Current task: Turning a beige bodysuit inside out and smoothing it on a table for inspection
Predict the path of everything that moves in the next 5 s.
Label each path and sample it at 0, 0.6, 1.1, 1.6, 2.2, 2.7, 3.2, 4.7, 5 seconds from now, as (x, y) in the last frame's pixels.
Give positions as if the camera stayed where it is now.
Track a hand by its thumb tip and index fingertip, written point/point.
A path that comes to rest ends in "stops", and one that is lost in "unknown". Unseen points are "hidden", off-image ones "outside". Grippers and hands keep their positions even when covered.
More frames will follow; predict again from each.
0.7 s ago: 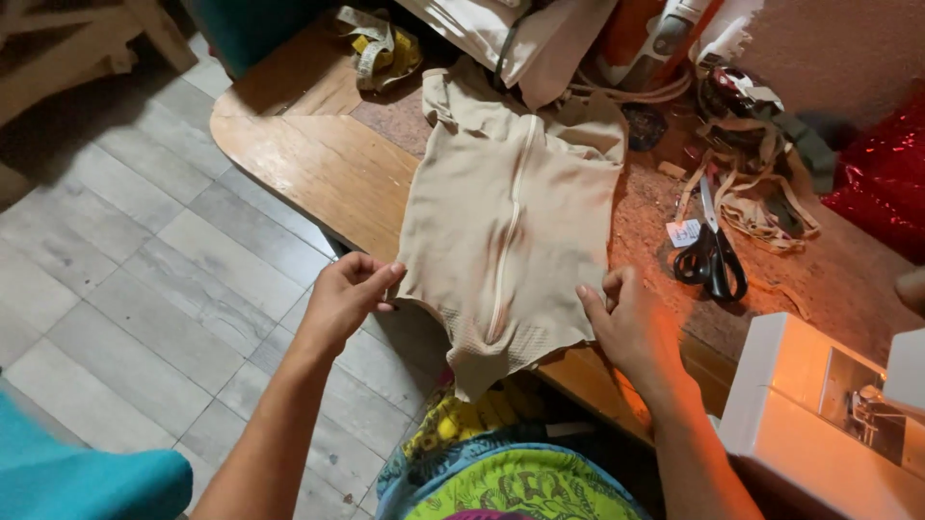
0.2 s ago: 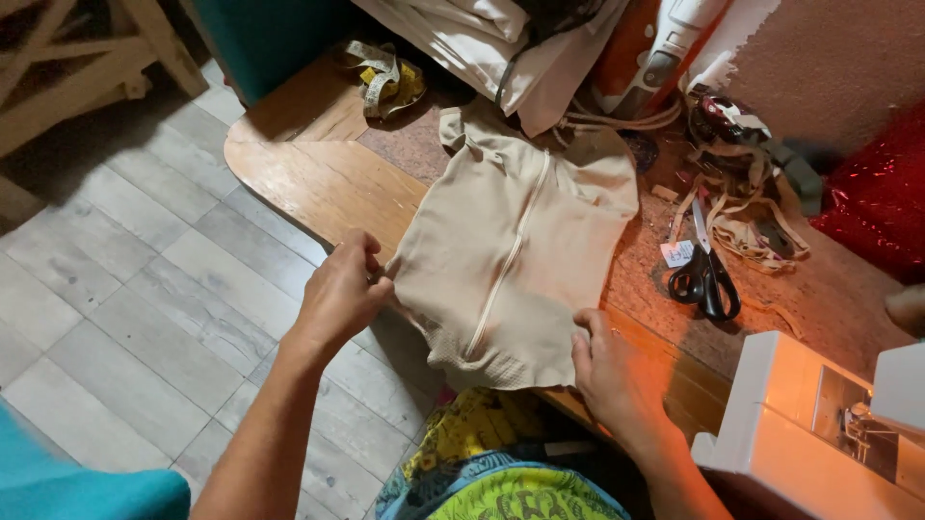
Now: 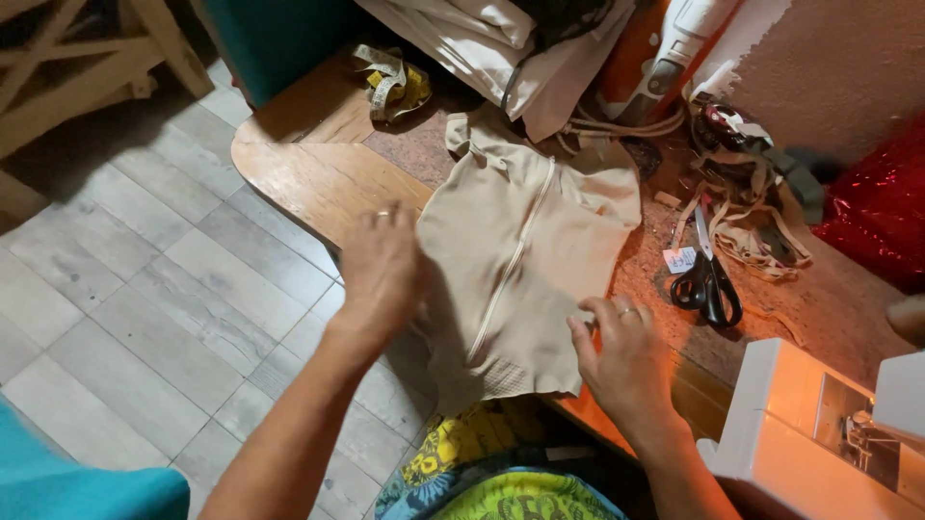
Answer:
beige bodysuit: (522, 253) (544, 222) (534, 217) (545, 225) (542, 226) (542, 226) (537, 228) stops
left hand: (410, 270)/(408, 205) (542, 209)/(515, 166) (422, 208)/(418, 203) (433, 344)/(442, 326) (391, 425)/(405, 405) (374, 411)/(386, 406) (377, 419)/(391, 404) (417, 401)/(429, 374) (421, 377)/(426, 370)
right hand: (571, 321)/(584, 307) (529, 265)/(577, 234) (509, 266)/(507, 239) (445, 327)/(445, 279) (427, 353)/(446, 274) (430, 388)/(422, 372) (401, 444)/(388, 420) (431, 361)/(432, 357) (443, 338)/(439, 327)

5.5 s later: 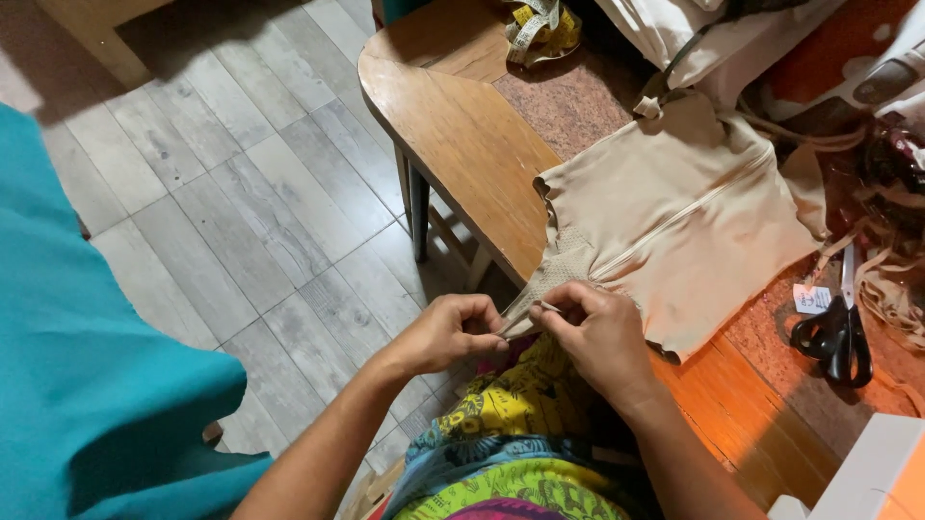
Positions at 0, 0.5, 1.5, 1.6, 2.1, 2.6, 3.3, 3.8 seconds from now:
left hand: (508, 350)/(505, 339) (518, 340)/(519, 345) (516, 330)/(519, 332) (516, 330)/(518, 334) (525, 333)/(531, 324) (523, 335)/(526, 324) (517, 321)/(522, 320) (519, 327)/(521, 321)
right hand: (536, 316)/(538, 303) (538, 310)/(542, 299) (579, 285)/(572, 292) (570, 293)/(569, 296) (567, 299)/(565, 293) (577, 286)/(577, 281) (585, 282)/(588, 279) (603, 269)/(607, 269)

